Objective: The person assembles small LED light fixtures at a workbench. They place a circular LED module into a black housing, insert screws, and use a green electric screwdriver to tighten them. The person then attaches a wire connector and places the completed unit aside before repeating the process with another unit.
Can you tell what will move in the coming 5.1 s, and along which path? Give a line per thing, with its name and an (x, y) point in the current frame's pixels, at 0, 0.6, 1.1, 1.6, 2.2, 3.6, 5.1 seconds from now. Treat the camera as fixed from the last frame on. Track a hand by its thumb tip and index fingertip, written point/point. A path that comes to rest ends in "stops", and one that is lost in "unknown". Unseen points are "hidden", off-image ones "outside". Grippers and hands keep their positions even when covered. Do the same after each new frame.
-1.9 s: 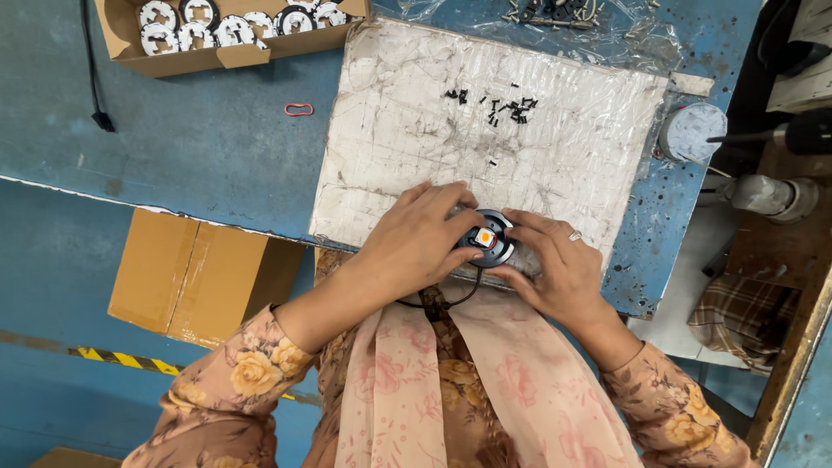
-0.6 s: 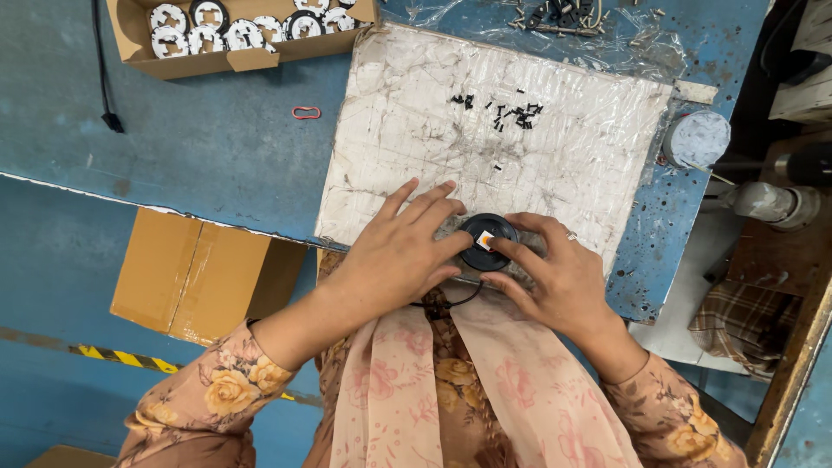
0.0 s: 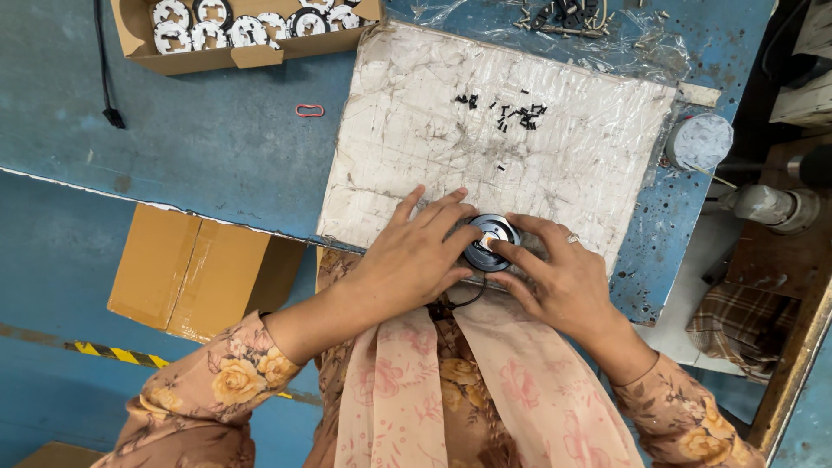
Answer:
left hand: (469, 278)/(479, 233) (464, 274)/(477, 245) (479, 241)/(472, 240) (488, 230)/(475, 231) (501, 245)/(480, 229) (493, 223)/(483, 226) (475, 248)/(484, 215)
right hand: (492, 279)/(493, 243) (498, 278)/(497, 244) (499, 275)/(501, 246) (501, 276)/(505, 249) (500, 270)/(511, 253) (496, 269)/(505, 240) (489, 274)/(492, 245)

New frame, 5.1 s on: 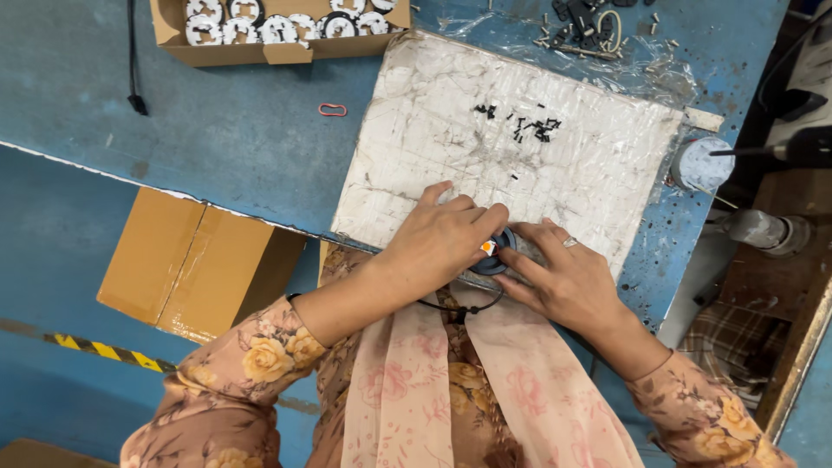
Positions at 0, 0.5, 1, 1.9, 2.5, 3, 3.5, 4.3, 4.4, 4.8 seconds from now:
left hand: (485, 252)/(496, 220) (483, 252)/(492, 219) (483, 244)/(491, 216) (478, 240)/(488, 214) (446, 205)/(462, 188) (455, 165)/(446, 132) (386, 148)/(399, 142) (392, 184)/(399, 179) (390, 174)/(400, 179) (365, 108)/(358, 111)
right hand: (497, 278)/(501, 250) (496, 277)/(501, 247) (499, 277)/(500, 249) (496, 271)/(500, 239) (506, 275)/(529, 229) (538, 267)/(561, 235) (534, 274)/(557, 241) (531, 274)/(549, 241) (535, 278)/(555, 246) (545, 273)/(567, 242)

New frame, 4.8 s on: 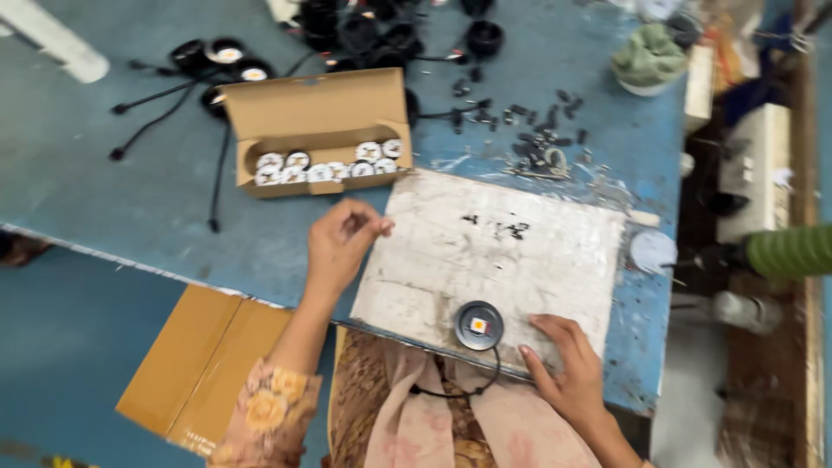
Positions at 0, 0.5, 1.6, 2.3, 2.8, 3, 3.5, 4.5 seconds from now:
white round LED holder with black rim: (363, 170) hidden (431, 262) (470, 318) (473, 316) (476, 315) (478, 319) (473, 313)
left hand: (380, 223)/(375, 224) (364, 166)/(355, 147) (422, 281)/(418, 252) (467, 335)/(472, 298) (470, 336)/(476, 306) (471, 334)/(481, 302) (463, 325)/(493, 302) (453, 344)/(463, 314)
right hand: (524, 350)/(537, 321) (520, 350)/(534, 322) (518, 341)/(528, 315) (516, 342)/(526, 316) (516, 342)/(526, 317) (503, 343)/(514, 318) (495, 339)/(506, 311) (492, 343)/(504, 313)

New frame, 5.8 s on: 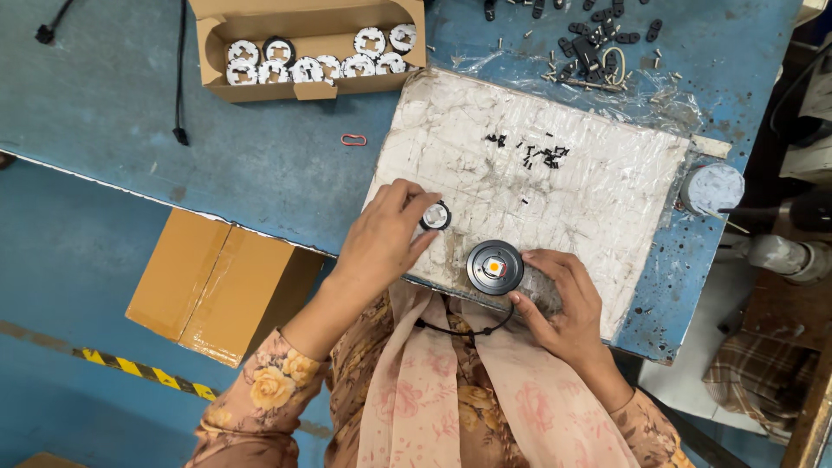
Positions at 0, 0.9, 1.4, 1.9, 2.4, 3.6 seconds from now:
white round LED holder with black rim: (434, 216) (495, 265) (489, 267) (488, 268) (493, 269) (493, 263)
left hand: (436, 236)/(438, 195) (488, 288)/(501, 258) (489, 291)/(485, 266) (485, 288)/(476, 268) (492, 287)/(485, 263) (484, 282)/(491, 259)

